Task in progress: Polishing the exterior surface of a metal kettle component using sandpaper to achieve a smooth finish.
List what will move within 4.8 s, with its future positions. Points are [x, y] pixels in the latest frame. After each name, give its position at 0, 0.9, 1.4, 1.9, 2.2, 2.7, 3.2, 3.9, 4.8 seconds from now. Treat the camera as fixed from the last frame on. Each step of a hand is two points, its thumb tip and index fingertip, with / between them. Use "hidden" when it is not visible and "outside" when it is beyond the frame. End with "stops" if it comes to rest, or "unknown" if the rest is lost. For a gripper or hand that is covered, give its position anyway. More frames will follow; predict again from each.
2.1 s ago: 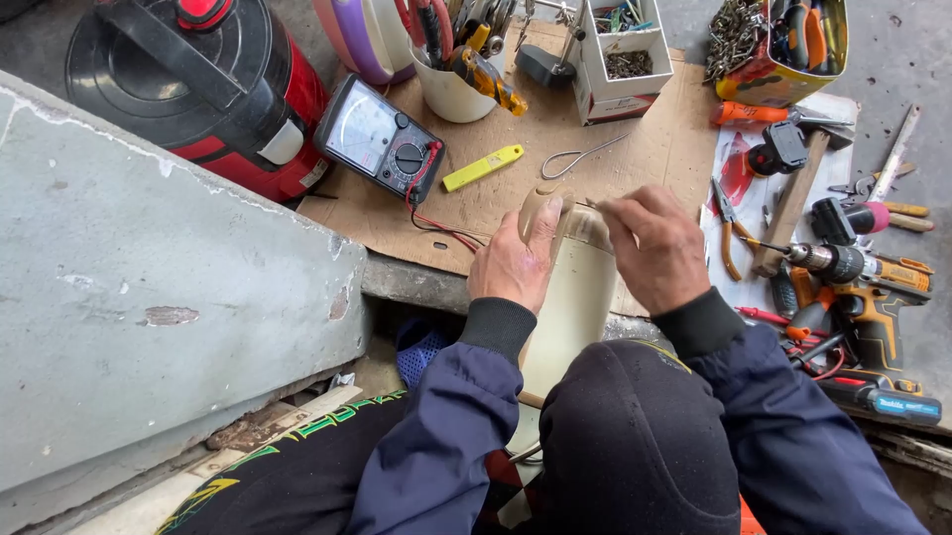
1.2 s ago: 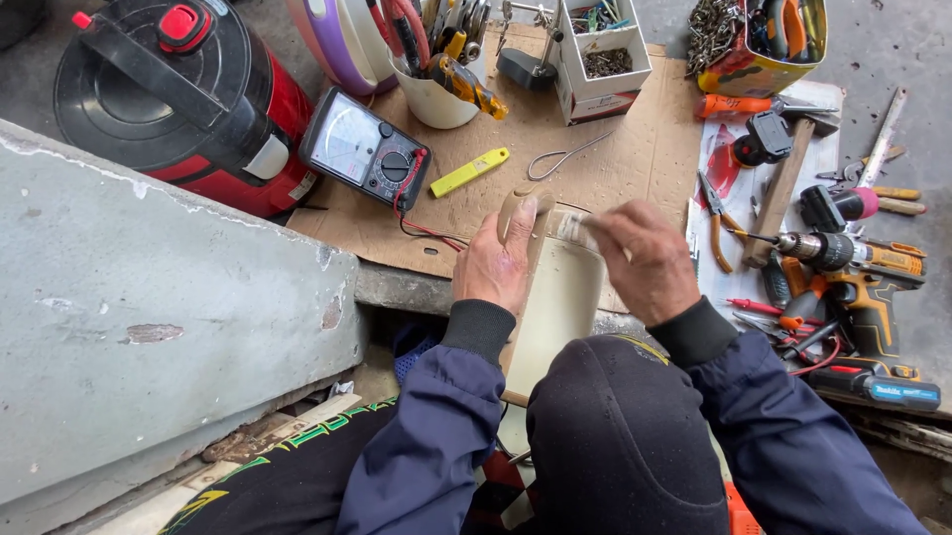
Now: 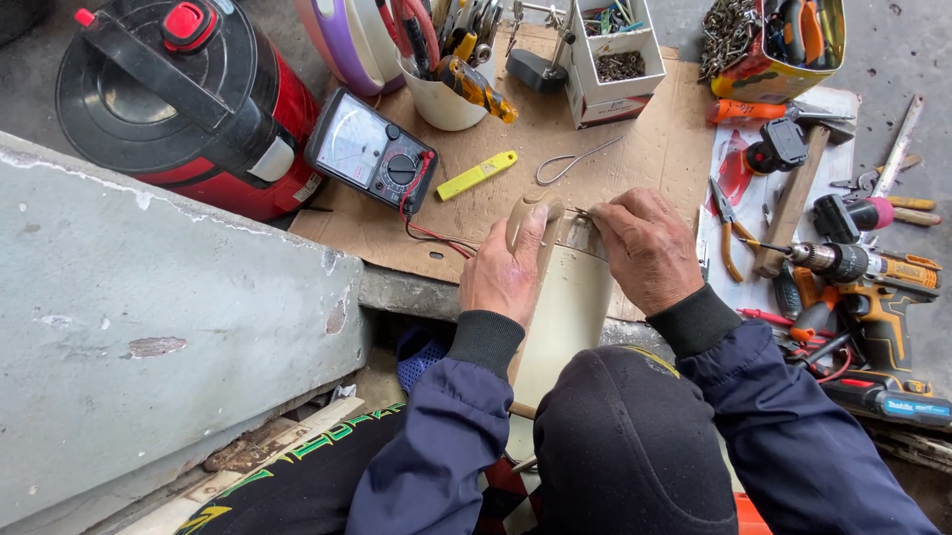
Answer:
small sandpaper piece: [582, 213] [589, 211] [583, 214] [579, 249] [588, 214] [587, 219] [588, 212] [595, 236] [589, 245]
right hand: [596, 213]/[592, 215] [601, 216]/[593, 210] [599, 218]/[593, 216] [591, 255]/[581, 254] [604, 221]/[598, 214] [605, 227]/[597, 228] [605, 220]/[600, 214] [609, 240]/[597, 240] [603, 248]/[597, 246]

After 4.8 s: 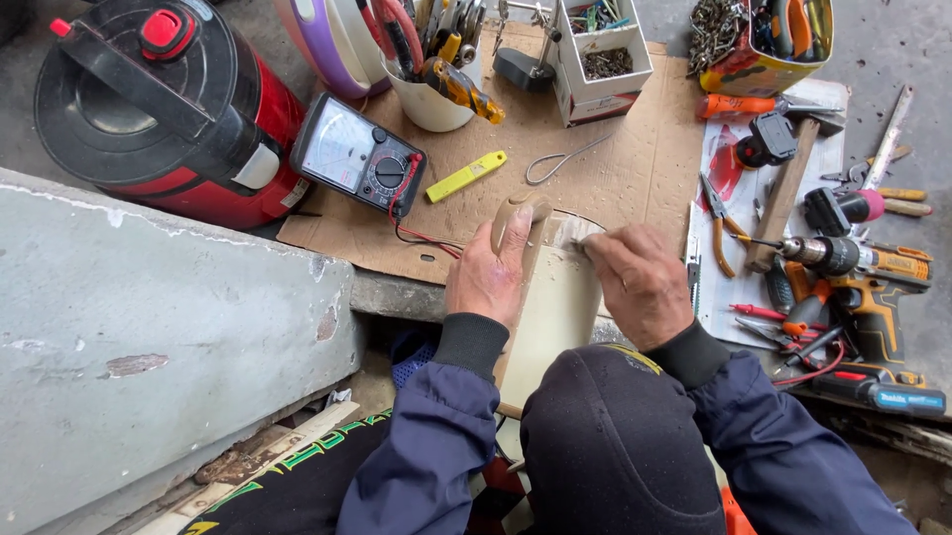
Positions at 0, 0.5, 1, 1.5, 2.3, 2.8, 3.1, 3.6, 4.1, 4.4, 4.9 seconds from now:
small sandpaper piece: [579, 245] [582, 230] [583, 237] [589, 236] [595, 221] [593, 225] [599, 233] [592, 245] [591, 250] [586, 244] [600, 218]
right hand: [592, 248]/[586, 246] [596, 232]/[591, 231] [596, 241]/[589, 241] [600, 240]/[592, 239] [607, 227]/[604, 223] [610, 233]/[602, 230] [612, 239]/[604, 237] [608, 249]/[598, 247] [607, 256]/[596, 253] [605, 248]/[593, 246] [609, 224]/[605, 222]

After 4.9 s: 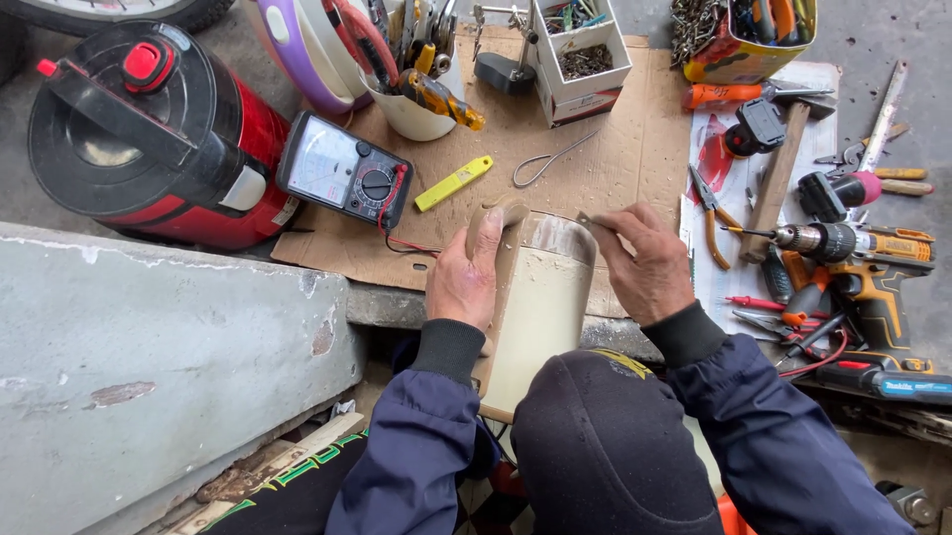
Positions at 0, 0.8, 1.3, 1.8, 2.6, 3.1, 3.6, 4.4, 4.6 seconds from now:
cream electric kettle with tan handle: [533, 312] [536, 313] [541, 337] [549, 399] [545, 424] [548, 425] [524, 376] [589, 130] [622, 137]
small sandpaper piece: [585, 218] [567, 254] [671, 220] [801, 332] hidden hidden hidden hidden hidden
left hand: [497, 214]/[490, 235] [499, 212]/[491, 234] [506, 261]/[494, 261] [541, 405]/[485, 363] [553, 441]/[499, 379] [541, 424]/[510, 387] [524, 311]/[474, 284] [670, 88]/[586, 38] [746, 116]/[687, 44]
right hand: [595, 224]/[590, 223] [580, 258]/[576, 254] [657, 255]/[647, 239] [768, 355]/[771, 319] [596, 401]/[642, 306] [591, 381]/[631, 294] [672, 310]/[713, 258] [633, 286]/[649, 243] [661, 266]/[663, 242]

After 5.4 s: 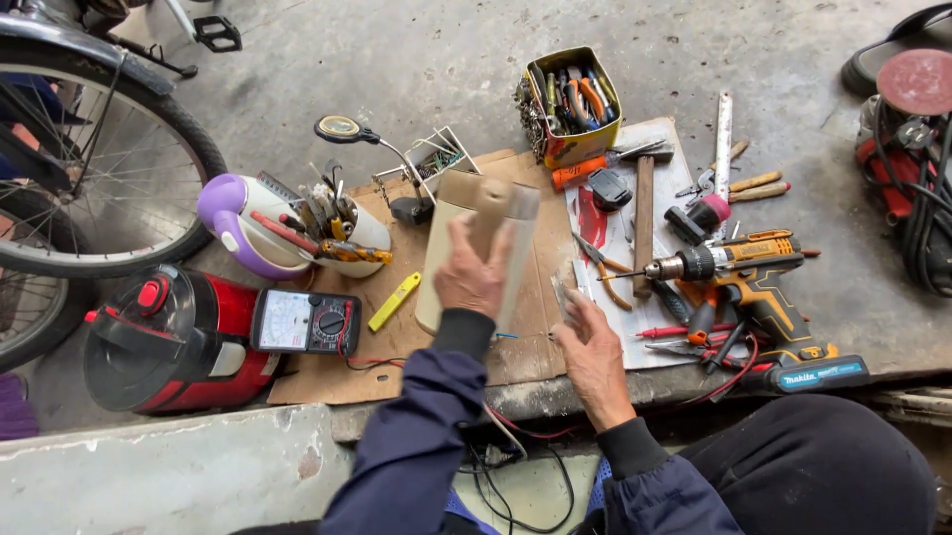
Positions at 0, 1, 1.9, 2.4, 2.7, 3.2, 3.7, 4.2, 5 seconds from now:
cream electric kettle with tan handle: [476, 253] [385, 411] [412, 419] [417, 418] [409, 420] [452, 417] [449, 426] [448, 406] [449, 396]
thin metal blade strip: [561, 294] [555, 296] [504, 303] [498, 304] [497, 305] [508, 291] [521, 324] [500, 323] [479, 328]
left hand: [516, 230]/[474, 222] [323, 344]/[342, 363] [364, 357]/[377, 385] [368, 355]/[382, 384] [362, 354]/[379, 383] [400, 346]/[417, 355] [405, 354]/[413, 372] [402, 351]/[409, 374] [400, 342]/[408, 368]
right hand: [553, 331]/[567, 291] [568, 321]/[575, 318] [555, 322]/[553, 318] [521, 317]/[530, 310] [517, 316]/[520, 307] [529, 303]/[516, 258] [524, 326]/[524, 324] [507, 334]/[504, 325] [490, 334]/[489, 335]

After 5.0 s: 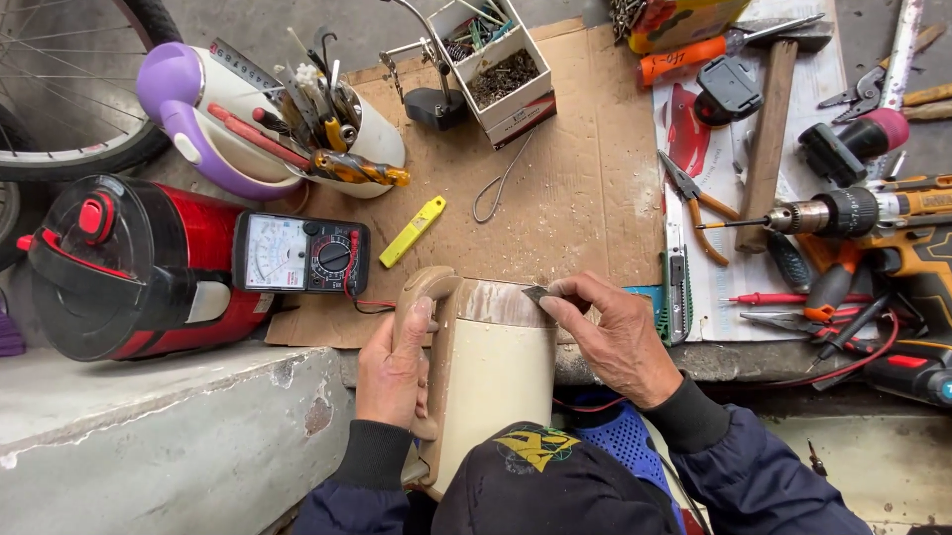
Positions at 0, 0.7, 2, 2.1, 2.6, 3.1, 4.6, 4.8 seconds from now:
cream electric kettle with tan handle: [488, 374] [498, 372] [508, 367] [507, 365] [509, 365] [507, 366] [502, 365] [498, 367]
thin metal blade strip: [538, 297] [573, 292] [585, 314] [584, 308] [588, 315] [585, 314] [546, 305] [550, 285]
left hand: [425, 305]/[434, 333] [424, 310]/[440, 341] [444, 326]/[446, 363] [444, 324]/[447, 360] [444, 322]/[450, 354] [443, 326]/[447, 355] [441, 314]/[449, 342] [433, 303]/[444, 304]
right hand: [547, 299]/[544, 299] [576, 301]/[574, 312] [578, 302]/[573, 308] [577, 296]/[571, 300] [581, 307]/[577, 300] [579, 308]/[573, 303] [551, 327]/[539, 305] [558, 288]/[557, 278]

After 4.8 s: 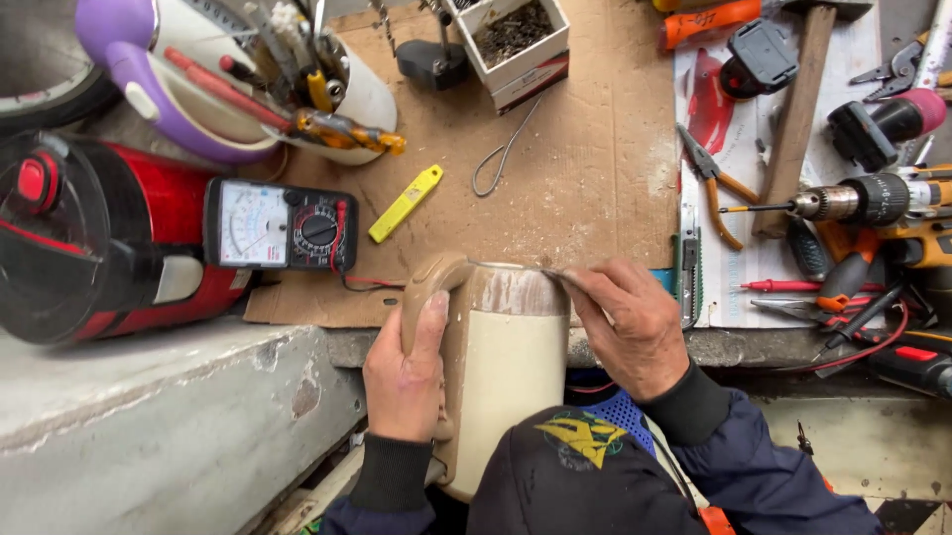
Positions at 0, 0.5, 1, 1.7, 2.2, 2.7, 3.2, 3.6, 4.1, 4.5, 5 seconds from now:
thin metal blade strip: [565, 282] [573, 288] [563, 286] [582, 299] [565, 301] [570, 292] [565, 308] [559, 300] [558, 322] [574, 298] [568, 291]
left hand: [435, 298]/[444, 295] [446, 291]/[441, 323] [444, 286]/[439, 322] [440, 288]/[442, 320] [440, 289]/[439, 316] [429, 287]/[430, 318] [423, 285]/[425, 317] [421, 284]/[423, 319] [422, 286]/[423, 320] [417, 286]/[421, 322] [419, 285]/[424, 315]
right hand: [569, 282]/[569, 271] [580, 291]/[574, 291] [576, 294]/[570, 294] [588, 302]/[574, 299] [580, 301]/[570, 300] [575, 296]/[574, 296] [572, 313]/[565, 315] [573, 307]/[566, 309] [567, 326]/[560, 329] [569, 298]/[567, 300] [576, 292]/[565, 295]

